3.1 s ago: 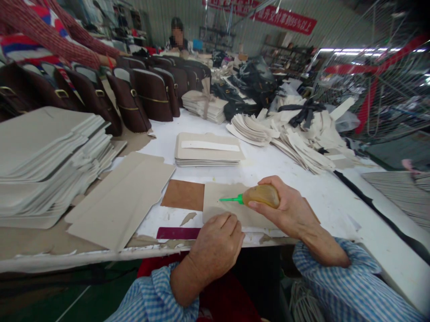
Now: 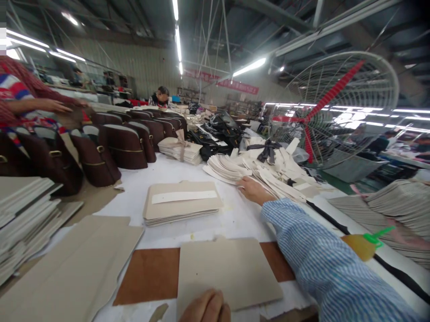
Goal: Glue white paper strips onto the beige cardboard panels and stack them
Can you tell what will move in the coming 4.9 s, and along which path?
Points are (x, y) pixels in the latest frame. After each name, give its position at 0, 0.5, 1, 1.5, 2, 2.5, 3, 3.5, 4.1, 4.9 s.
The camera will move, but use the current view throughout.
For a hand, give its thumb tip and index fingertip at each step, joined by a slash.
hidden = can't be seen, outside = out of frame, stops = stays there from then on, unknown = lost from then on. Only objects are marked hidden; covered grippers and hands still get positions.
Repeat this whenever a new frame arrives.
white paper strip: hidden hidden (243, 160) (228, 289) (230, 289) (226, 270) stops
right hand: (240, 189)/(237, 187) (235, 189)/(236, 183) (254, 170)/(252, 174) (279, 290)/(281, 295) (272, 280)/(276, 289) (260, 258)/(265, 260) stops

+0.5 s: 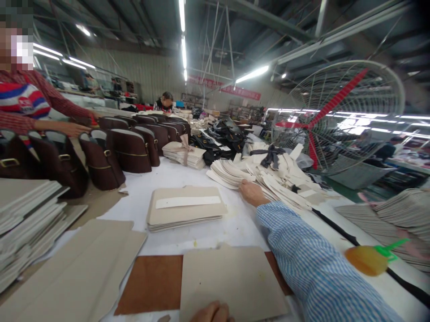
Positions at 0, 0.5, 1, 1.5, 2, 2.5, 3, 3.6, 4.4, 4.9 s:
white paper strip: hidden (248, 166) (234, 301) (236, 301) (231, 280) stops
right hand: (238, 194)/(240, 188) (259, 176)/(257, 179) (289, 304)/(290, 310) (280, 293)/(284, 303) (266, 268)/(271, 271) (265, 269)/(271, 267) (265, 270)/(270, 269) (266, 269)/(270, 268) (266, 270)/(271, 269) (266, 270)/(272, 274)

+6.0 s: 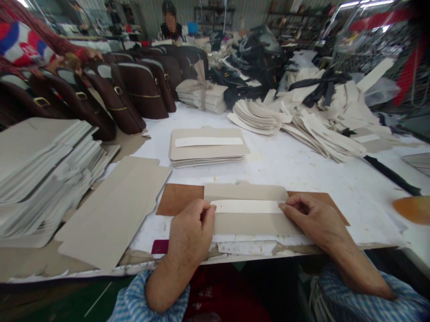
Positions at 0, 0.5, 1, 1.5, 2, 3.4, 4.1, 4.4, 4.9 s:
beige cardboard panel: (247, 209) (247, 209) (247, 209) (247, 209) (247, 209) (245, 218) (206, 145) stops
white paper strip: (247, 207) (247, 206) (247, 204) (247, 203) (249, 204) (247, 220) (204, 141) stops
left hand: (209, 207)/(210, 215) (207, 205)/(207, 214) (207, 206)/(206, 213) (208, 206)/(209, 203) (222, 220)/(223, 207) (197, 220)/(199, 205) (187, 174)/(173, 158) (190, 176)/(177, 159) (189, 179)/(176, 163)
right hand: (282, 204)/(288, 210) (282, 204)/(288, 210) (282, 204)/(288, 211) (282, 203)/(288, 211) (286, 206)/(280, 210) (288, 204)/(290, 193) (235, 140)/(241, 134) (236, 140)/(239, 135) (183, 152)/(180, 150)

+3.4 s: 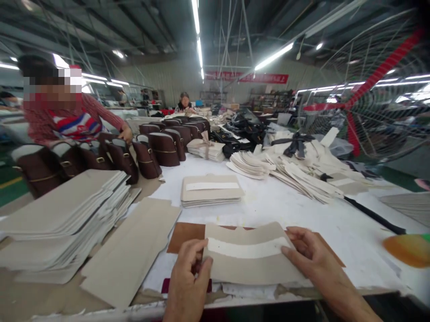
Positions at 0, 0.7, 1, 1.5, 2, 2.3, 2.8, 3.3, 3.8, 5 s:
beige cardboard panel: (247, 254) (212, 188) stops
white paper strip: (246, 250) (211, 186) (211, 185) (215, 186) stops
beige cardboard panel: (134, 246) (134, 246) (134, 246) (134, 246) (134, 246) (136, 241) (132, 219) (184, 257) (249, 258) (251, 247)
left hand: (206, 255)/(207, 242) (197, 212)/(187, 199) (200, 214)/(189, 200) (199, 217)/(189, 203) (203, 226)/(199, 210) (169, 248)/(167, 236) (118, 242)/(122, 259) (163, 232)/(180, 240) (238, 283)/(242, 271) (240, 268)/(246, 263)
right hand: (281, 240)/(285, 231) (235, 184)/(239, 179) (236, 184)/(238, 180) (195, 194)/(192, 192) (197, 193)/(194, 190) (206, 214)/(199, 209) (211, 274)/(195, 265) (215, 291)/(202, 258) (278, 251)/(281, 238) unknown

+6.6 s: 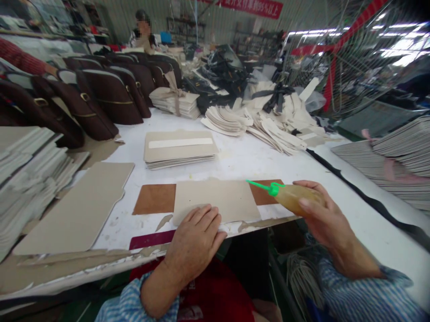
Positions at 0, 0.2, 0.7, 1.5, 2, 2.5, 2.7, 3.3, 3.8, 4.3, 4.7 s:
glue bottle with green nozzle: (298, 198) (293, 197) (283, 195) (277, 193) (276, 189) (280, 192) (277, 191) (279, 189) (278, 192) (272, 188) (218, 195)
right hand: (294, 197)/(297, 185) (289, 198)/(294, 186) (279, 198)/(285, 189) (275, 194)/(280, 190) (270, 191)/(275, 187) (274, 193)/(280, 189) (271, 193)/(276, 190) (273, 190)/(279, 186) (271, 195)/(277, 191) (274, 186)/(281, 181) (236, 192)/(241, 183)

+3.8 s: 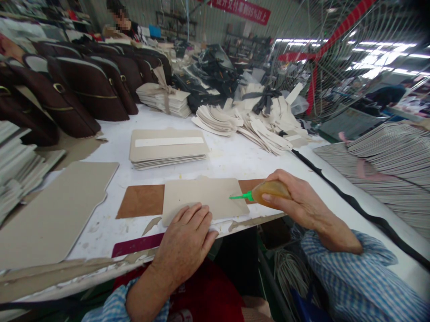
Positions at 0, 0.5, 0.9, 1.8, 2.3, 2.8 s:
glue bottle with green nozzle: (269, 192) (270, 187) (233, 191) (215, 190) (208, 191) (250, 175)
right hand: (261, 195)/(267, 190) (264, 186)/(270, 181) (228, 193)/(233, 183) (210, 192)/(215, 185) (206, 194)/(209, 187) (250, 171)/(252, 167)

